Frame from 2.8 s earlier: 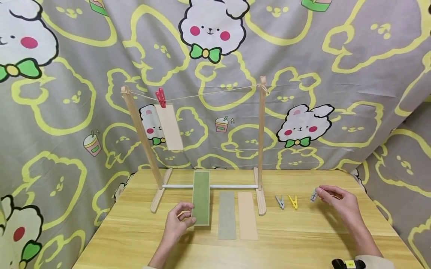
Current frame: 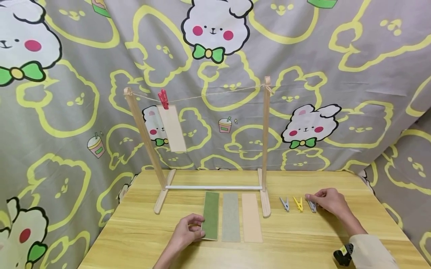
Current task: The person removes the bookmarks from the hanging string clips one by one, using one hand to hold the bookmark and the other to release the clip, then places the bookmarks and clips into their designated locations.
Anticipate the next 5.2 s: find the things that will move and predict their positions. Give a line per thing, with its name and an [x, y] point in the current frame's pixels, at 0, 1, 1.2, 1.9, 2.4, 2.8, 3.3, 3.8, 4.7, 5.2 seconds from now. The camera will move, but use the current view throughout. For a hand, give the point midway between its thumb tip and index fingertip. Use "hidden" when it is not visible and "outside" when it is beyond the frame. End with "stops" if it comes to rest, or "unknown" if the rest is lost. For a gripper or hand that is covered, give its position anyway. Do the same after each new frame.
left hand: [203, 231] [200, 217] [201, 213] [194, 195] [193, 188] [186, 174] [171, 166] [163, 158] [167, 150] [168, 148]
right hand: [313, 200] [317, 191] [317, 187] [311, 179] [308, 174] [302, 168] [281, 162] [258, 151] [219, 128] [202, 116]

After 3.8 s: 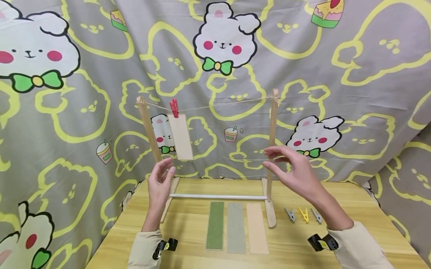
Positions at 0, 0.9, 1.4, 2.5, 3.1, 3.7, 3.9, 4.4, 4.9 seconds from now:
cream bookmark: [181, 137] [181, 137] [181, 137] [177, 141] [175, 141] [173, 141] [172, 141] [172, 143] [171, 146]
red clothespin: [174, 108] [174, 108] [174, 108] [174, 108] [174, 108] [171, 110] [171, 108] [170, 98] [173, 99]
left hand: [171, 164] [174, 157] [175, 154] [172, 158] [169, 157] [167, 157] [165, 158] [166, 160] [165, 162]
right hand: [266, 159] [229, 135] [213, 123] [180, 105] [171, 102] [166, 103] [165, 98] [164, 88] [168, 92]

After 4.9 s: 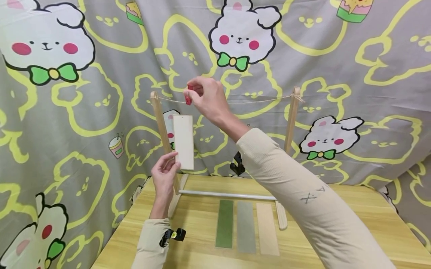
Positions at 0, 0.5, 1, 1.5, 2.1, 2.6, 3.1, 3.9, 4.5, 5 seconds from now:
cream bookmark: [184, 143] [184, 147] [186, 150] [190, 156] [193, 161] [198, 167] [200, 171] [205, 181] [206, 186] [205, 192]
red clothespin: [189, 96] [200, 99] [212, 107] [225, 114] [239, 127] [249, 139] [260, 151] [286, 170] [297, 185] [302, 191]
left hand: [177, 159] [178, 164] [180, 168] [184, 174] [187, 180] [191, 185] [194, 190] [198, 199] [199, 204] [199, 209]
right hand: [183, 88] [196, 92] [211, 100] [225, 108] [238, 122] [250, 135] [263, 149] [291, 169] [303, 183] [307, 190]

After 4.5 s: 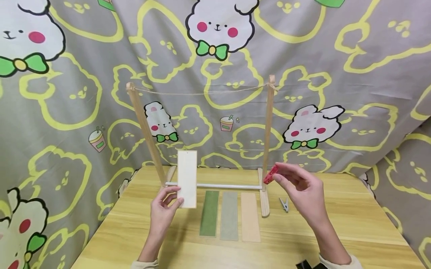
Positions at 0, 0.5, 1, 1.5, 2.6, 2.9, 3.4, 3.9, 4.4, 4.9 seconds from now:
cream bookmark: [187, 179] [187, 184] [188, 189] [187, 195] [184, 206] [184, 208] [186, 211] stops
red clothespin: [271, 175] [277, 181] [283, 186] [293, 189] [317, 191] [321, 193] [327, 196] [330, 201] [329, 204] [327, 206]
left hand: [180, 196] [180, 201] [180, 205] [179, 209] [176, 218] [176, 221] [179, 224] [180, 224] [180, 222] [181, 218]
right hand: [278, 173] [284, 180] [288, 183] [298, 186] [323, 187] [327, 188] [332, 190] [336, 195] [334, 199] [330, 200]

